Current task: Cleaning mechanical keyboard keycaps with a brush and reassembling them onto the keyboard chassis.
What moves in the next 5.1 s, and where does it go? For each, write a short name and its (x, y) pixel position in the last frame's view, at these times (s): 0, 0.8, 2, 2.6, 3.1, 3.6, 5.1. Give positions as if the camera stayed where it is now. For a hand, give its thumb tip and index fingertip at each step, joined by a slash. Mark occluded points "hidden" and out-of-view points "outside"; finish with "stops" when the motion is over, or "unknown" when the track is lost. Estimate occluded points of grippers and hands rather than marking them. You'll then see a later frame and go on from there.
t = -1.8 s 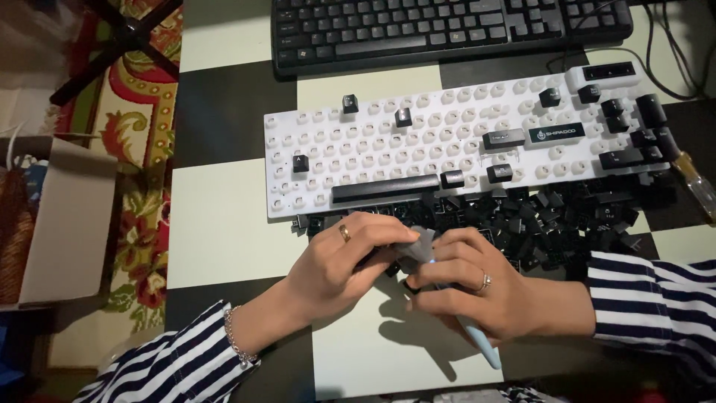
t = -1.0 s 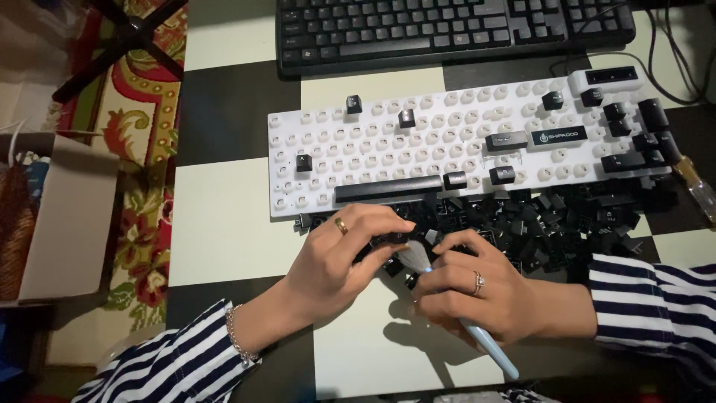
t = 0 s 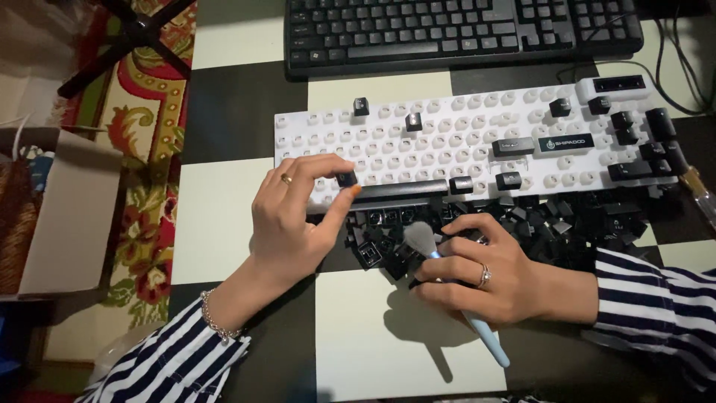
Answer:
light blue brush with grey bristles: (459, 294) (442, 301) (442, 300) (443, 301) (441, 312) (443, 306) (445, 305)
black D keycap: (347, 178) (315, 152) (336, 170) (337, 166) (343, 162) stops
black number keycap: hidden hidden hidden hidden hidden (374, 247) (380, 209)
left hand: (351, 191)/(341, 169) (321, 165)/(316, 141) (343, 178)/(338, 168) (326, 177)/(334, 168) (371, 257)/(378, 230) (369, 259)/(372, 240) (378, 224)/(374, 201)
right hand: (434, 293)/(419, 287) (418, 296)/(406, 296) (418, 299)/(406, 294) (422, 298)/(410, 294) (422, 310)/(408, 304) (426, 307)/(404, 298) (424, 304)/(408, 298)

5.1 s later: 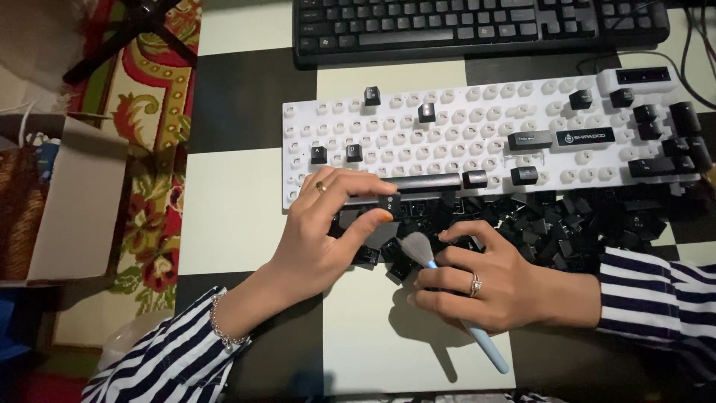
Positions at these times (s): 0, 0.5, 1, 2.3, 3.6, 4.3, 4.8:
light blue brush with grey bristles: (454, 303) (454, 297) (452, 294) (455, 300) (454, 293) stops
black number keycap: (390, 204) (404, 232) (401, 236) (409, 233) (398, 240) (405, 243) hidden
left hand: (388, 219)/(384, 195) (401, 241)/(410, 224) (398, 245)/(411, 225) (401, 241)/(414, 222) (391, 241)/(412, 226) (393, 250)/(410, 228) (397, 250)/(411, 229)

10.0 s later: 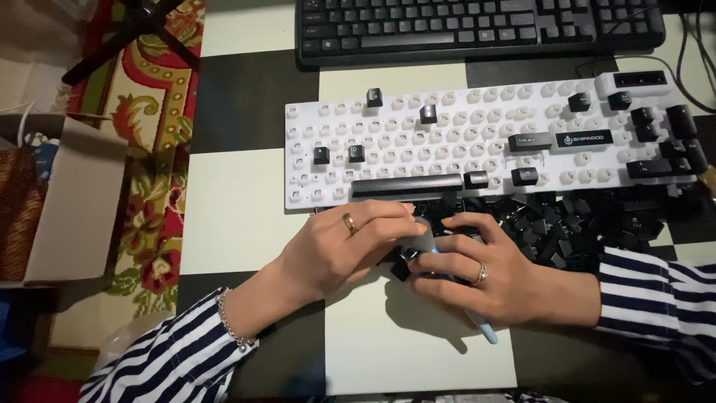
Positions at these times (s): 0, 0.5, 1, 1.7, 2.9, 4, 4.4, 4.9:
light blue brush with grey bristles: (454, 282) (457, 281) (455, 280) (449, 283) (498, 257) (469, 171) (471, 173) (486, 179)
black number keycap: hidden hidden hidden (396, 232) hidden (341, 96) stops
left hand: (396, 243)/(414, 226) (396, 242)/(414, 230) (401, 242)/(411, 221) (394, 238)/(406, 217) (387, 212)/(387, 189) (341, 104)/(331, 74) (339, 104)/(336, 85) (329, 90)/(323, 50)
right hand: (438, 294)/(419, 282) (437, 293)/(418, 281) (436, 291)/(417, 279) (435, 294)/(414, 284) (459, 241)/(432, 229) (428, 157)/(414, 144) (426, 162)/(417, 148) (443, 168)/(428, 148)

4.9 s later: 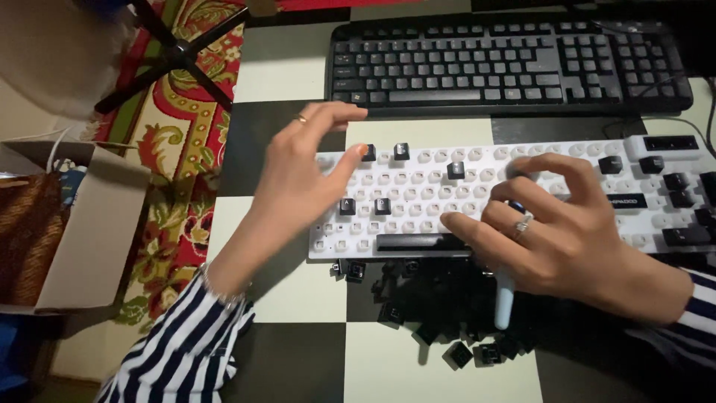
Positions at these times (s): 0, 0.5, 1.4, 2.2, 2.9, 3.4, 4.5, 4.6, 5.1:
light blue brush with grey bristles: (510, 244) (560, 346) (547, 361) (542, 351) stops
black number keycap: (368, 152) (368, 152) (371, 154) (372, 174) (371, 178) (368, 179) (359, 170) (358, 173) (348, 178)
left hand: (361, 151)/(358, 116) (429, 293)/(458, 269) (372, 166)/(370, 140) (374, 183)/(379, 158) (373, 191)/(374, 172) (370, 191)/(372, 171) (356, 173)/(360, 162) (355, 177)/(358, 166) (347, 180)/(349, 169)
right hand: (467, 229)/(452, 210) (512, 328)/(489, 319) (506, 342)/(484, 333) (500, 332)/(483, 326) (495, 334)/(480, 324) (499, 332)/(481, 324) (496, 334)/(479, 324) (499, 328)/(480, 324) (499, 329)/(480, 323)

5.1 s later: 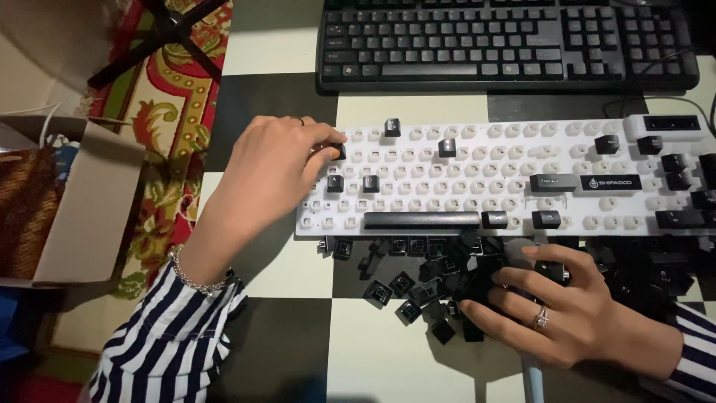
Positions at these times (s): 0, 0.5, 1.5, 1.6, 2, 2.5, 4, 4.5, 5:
light blue brush with grey bristles: (528, 327) (527, 326) (527, 331) (528, 331) (528, 330) (526, 330) (531, 320) (502, 363) outside
left hand: (334, 152)/(336, 141) (335, 155)/(337, 144) (340, 155)/(340, 139) (341, 156)/(340, 144) (342, 156)/(341, 144) (342, 157)/(342, 143) outside (437, 239)/(446, 225) (432, 246)/(438, 234)
right hand: (486, 307)/(466, 300) (485, 307)/(466, 300) (484, 310)/(465, 304) (487, 309)/(465, 305) (487, 307)/(465, 303) (486, 308)/(464, 301) (490, 304)/(469, 297) (465, 358)/(428, 334) outside

